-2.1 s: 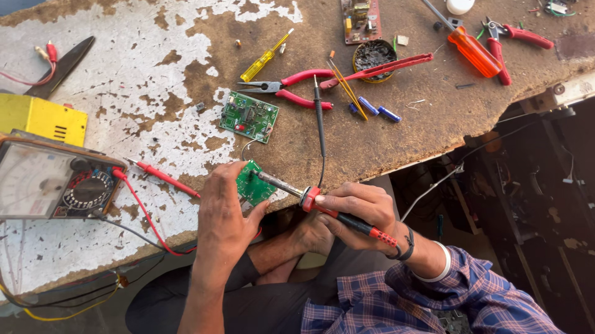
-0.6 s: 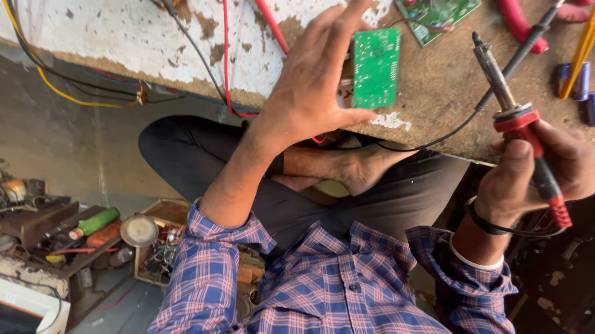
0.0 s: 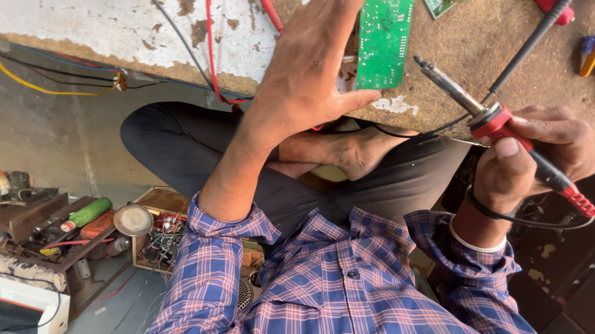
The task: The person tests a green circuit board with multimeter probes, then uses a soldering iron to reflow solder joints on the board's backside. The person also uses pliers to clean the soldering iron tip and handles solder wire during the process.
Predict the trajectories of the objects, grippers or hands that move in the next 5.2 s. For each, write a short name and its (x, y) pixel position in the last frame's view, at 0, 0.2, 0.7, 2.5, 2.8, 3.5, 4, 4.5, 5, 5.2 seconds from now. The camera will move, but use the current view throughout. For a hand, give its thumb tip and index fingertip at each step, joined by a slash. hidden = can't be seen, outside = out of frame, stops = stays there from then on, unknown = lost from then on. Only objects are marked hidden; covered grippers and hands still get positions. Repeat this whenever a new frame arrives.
red and black soldering iron: (493, 124) (489, 123) (537, 125) outside outside outside outside (552, 163) (511, 172) (507, 169)
green circuit board with metal knobs: (383, 43) (387, 43) (408, 39) (394, 41) stops
brown circuit board with light green back: hidden hidden hidden hidden outside (473, 71) (436, 79) (456, 58) (468, 69) (459, 76)
left hand: (376, 95)/outside (377, 94)/outside (392, 92)/outside unknown
right hand: (510, 137)/(524, 126) (508, 138)/(522, 126) (563, 148)/(561, 128) outside outside outside outside (579, 191)/(571, 175) (520, 196)/(532, 181) (516, 198)/(530, 180)

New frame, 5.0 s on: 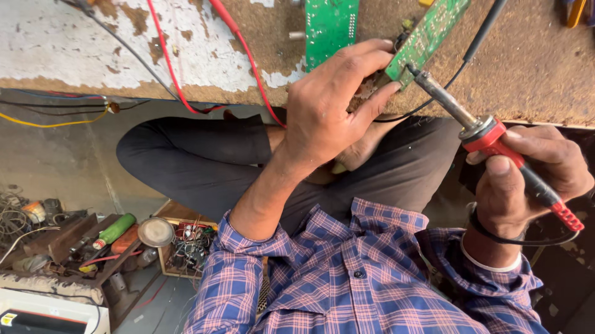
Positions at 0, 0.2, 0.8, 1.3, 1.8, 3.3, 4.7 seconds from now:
red and black soldering iron: (484, 135) (481, 133) (499, 116) (524, 106) (527, 107) (533, 111) (537, 101)
brown circuit board with light green back: (428, 35) (422, 44) (406, 58) (392, 68) (392, 72) (398, 72) (396, 71)
left hand: (397, 88)/(383, 59) (396, 84)/(385, 54) (389, 82)/(381, 50) (384, 80)/(373, 50) (385, 80)/(374, 52) (391, 74)/(382, 44) (373, 68)/(381, 46)
right hand: (495, 159)/(509, 142) (492, 162)/(507, 141) (512, 153)/(524, 120) (538, 137)/(521, 129) (545, 131)/(530, 142) (560, 141)/(531, 149) (566, 138)/(534, 141)

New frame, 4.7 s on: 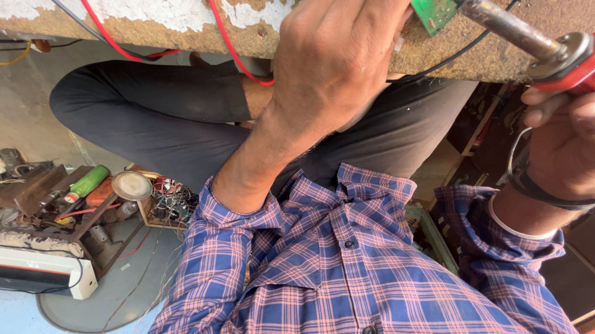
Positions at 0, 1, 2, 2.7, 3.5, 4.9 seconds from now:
red and black soldering iron: (569, 63) (576, 71) (548, 107) (562, 91) (549, 99) hidden
brown circuit board with light green back: (434, 13) (432, 7) outside outside outside outside
left hand: (401, 9)/outside (411, 9)/outside (432, 46)/(446, 23) (436, 23)/(451, 0) (427, 25)/(431, 17) (430, 38)/(441, 14)
right hand: (594, 108)/(555, 110) outside/(570, 79) (565, 136)/(562, 108) (575, 124)/(578, 101) (585, 136)/(590, 108) outside

